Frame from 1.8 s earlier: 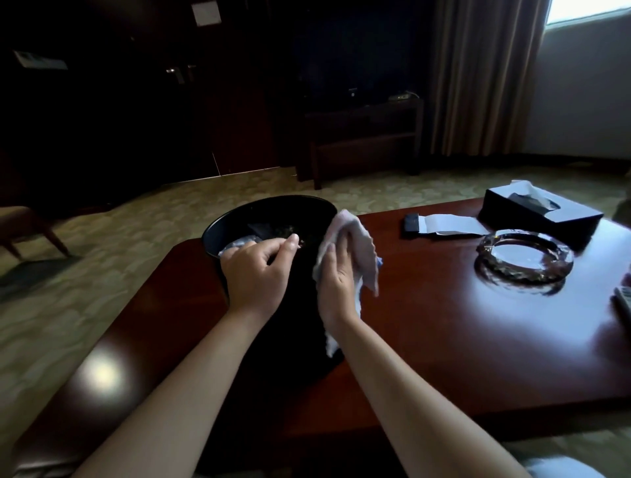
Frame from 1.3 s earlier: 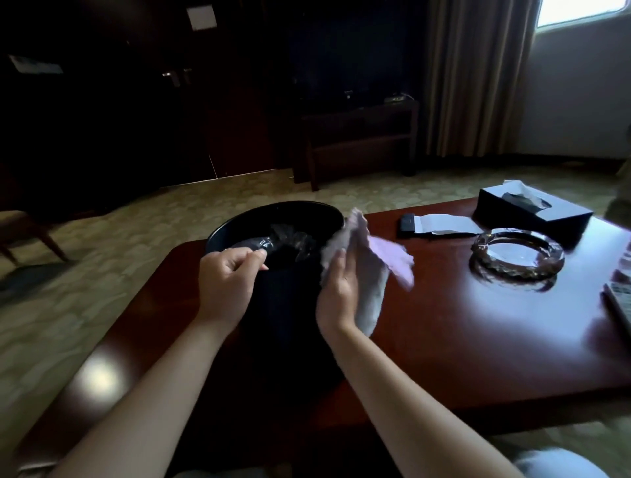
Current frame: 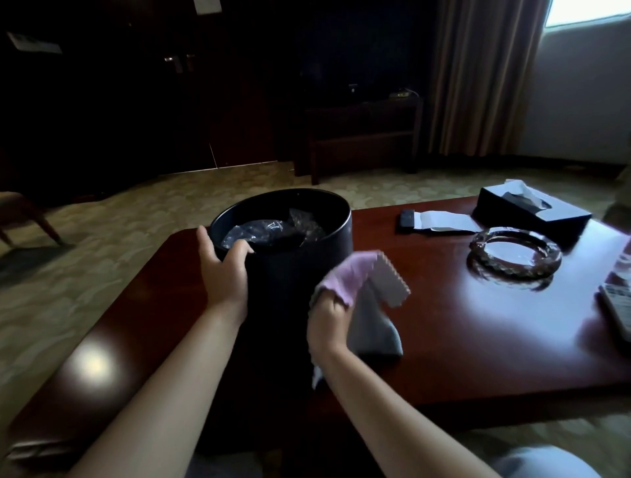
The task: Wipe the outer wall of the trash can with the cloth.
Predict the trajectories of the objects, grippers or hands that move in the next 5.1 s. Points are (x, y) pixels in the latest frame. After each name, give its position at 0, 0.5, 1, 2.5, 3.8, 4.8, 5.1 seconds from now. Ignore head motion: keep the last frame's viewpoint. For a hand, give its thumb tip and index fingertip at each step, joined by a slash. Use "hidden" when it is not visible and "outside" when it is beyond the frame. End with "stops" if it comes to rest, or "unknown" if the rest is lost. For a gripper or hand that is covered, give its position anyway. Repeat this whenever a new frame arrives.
gray and pink cloth: (362, 306) (358, 318) (328, 302) (323, 315) (359, 319) (360, 310) (343, 256)
left hand: (248, 245)/(203, 223) (256, 234)/(201, 238) (260, 245)/(207, 231) (261, 244)/(211, 228) (269, 237)/(218, 242) (242, 241)/(227, 227) (270, 234)/(209, 234)
right hand: (331, 277)/(336, 268) (331, 287)/(334, 286) (288, 307)/(329, 265) (294, 325)/(300, 309) (346, 287)/(342, 285) (334, 280)/(344, 279) (326, 246)/(346, 226)

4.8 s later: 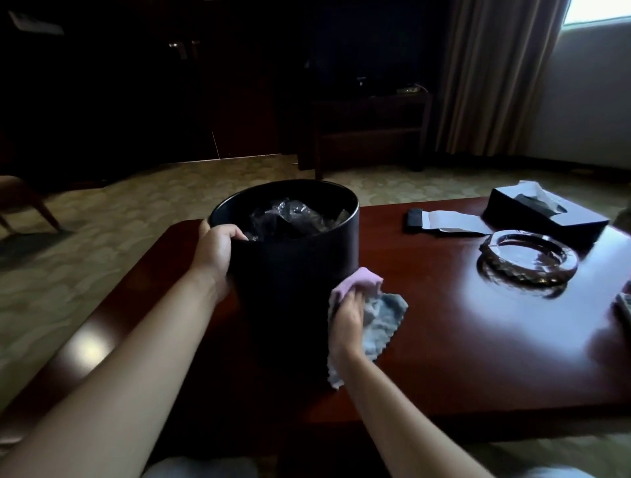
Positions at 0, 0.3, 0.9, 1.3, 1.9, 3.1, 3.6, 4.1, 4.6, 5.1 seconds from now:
gray and pink cloth: (368, 313) (353, 257) (379, 297) (337, 243) (342, 250) (318, 302) (329, 326) (337, 344) (346, 327) (345, 307)
left hand: (246, 236)/(229, 220) (276, 230)/(210, 228) (251, 239)/(218, 210) (251, 239)/(230, 212) (250, 239)/(230, 214) (250, 238)/(226, 210) (245, 216)/(218, 224) (243, 222)/(217, 229) (265, 229)/(217, 238) (269, 233)/(220, 231)
right hand: (342, 281)/(351, 280) (336, 245)/(357, 225) (350, 261)/(347, 257) (293, 248)/(311, 210) (309, 225)/(351, 200) (312, 254)/(364, 227) unknown

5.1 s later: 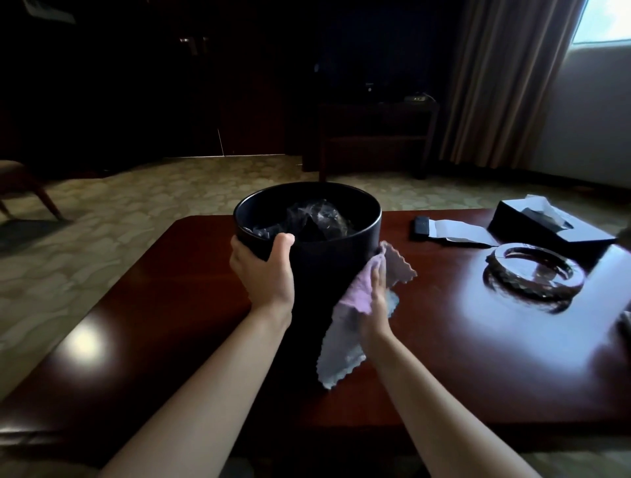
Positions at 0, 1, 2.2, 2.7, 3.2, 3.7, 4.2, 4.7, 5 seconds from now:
black round trash can: (310, 273) (336, 279) (323, 283) (318, 282) (314, 279) stops
gray and pink cloth: (358, 310) (404, 287) (383, 310) (375, 325) (368, 338) (385, 353) (390, 360) (390, 380) (405, 339)
left hand: (290, 234)/(237, 229) (283, 236)/(297, 241) (282, 239)/(270, 219) (286, 242)/(248, 224) (273, 235)/(251, 215) (268, 234)/(255, 217) (266, 232)/(253, 217) stops
right hand: (353, 263)/(376, 254) (386, 260)/(418, 226) (372, 266)/(384, 249) unknown

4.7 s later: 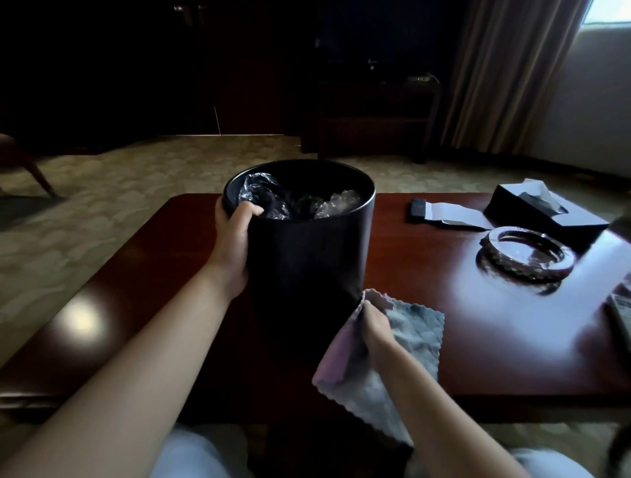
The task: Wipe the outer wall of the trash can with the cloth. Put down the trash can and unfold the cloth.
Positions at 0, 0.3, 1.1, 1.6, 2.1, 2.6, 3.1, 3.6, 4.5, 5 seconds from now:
black round trash can: (302, 251) (305, 253) (305, 252) (306, 250) (307, 248) (297, 246) (276, 238) (282, 239) (271, 236) (271, 236)
gray and pink cloth: (380, 355) (396, 317) (399, 349) (339, 387) (384, 365) (376, 357) (352, 354) (352, 352) (350, 330) (360, 332)
left hand: (259, 207)/(248, 194) (260, 210)/(243, 193) (260, 210)/(243, 194) (261, 202)/(243, 194) (250, 201)/(228, 211) (232, 199)/(238, 209) (225, 202)/(226, 217) (238, 195)/(232, 202) (318, 237)/(327, 232) (275, 223)/(291, 218)
right hand: (358, 303)/(351, 305) (359, 275)/(348, 285) (355, 316)/(351, 301) (281, 378)/(303, 372) (355, 333)/(354, 327) (355, 314)/(351, 309) (355, 288)/(361, 293) (360, 278)/(365, 278) (378, 314)/(388, 320) (423, 314)/(435, 324)

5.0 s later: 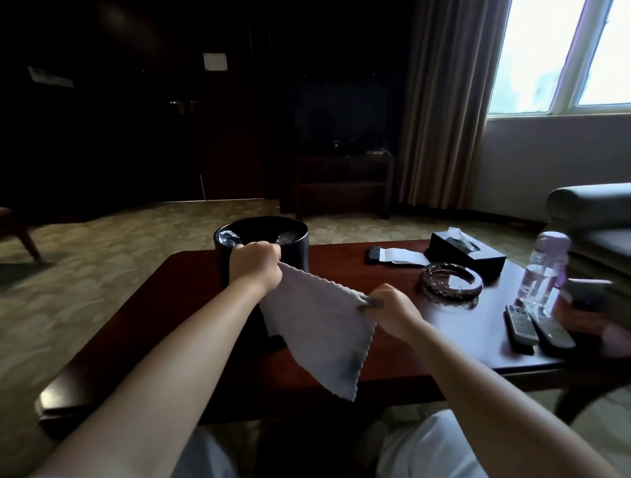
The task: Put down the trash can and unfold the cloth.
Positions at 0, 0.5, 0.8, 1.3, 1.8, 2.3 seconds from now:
gray and pink cloth: (320, 323) (352, 311) (371, 325) (364, 325) (373, 325) (374, 314)
left hand: (266, 258)/(275, 255) (293, 264)/(300, 262) (314, 270)/(318, 274) (321, 280)/(327, 283) (335, 299)/(342, 298) (341, 298)/(343, 279)
right hand: (359, 311)/(367, 316) (402, 279)/(402, 278) (415, 268)/(411, 278) (400, 292)/(397, 293) (405, 287)/(403, 289) (388, 290)/(393, 277)

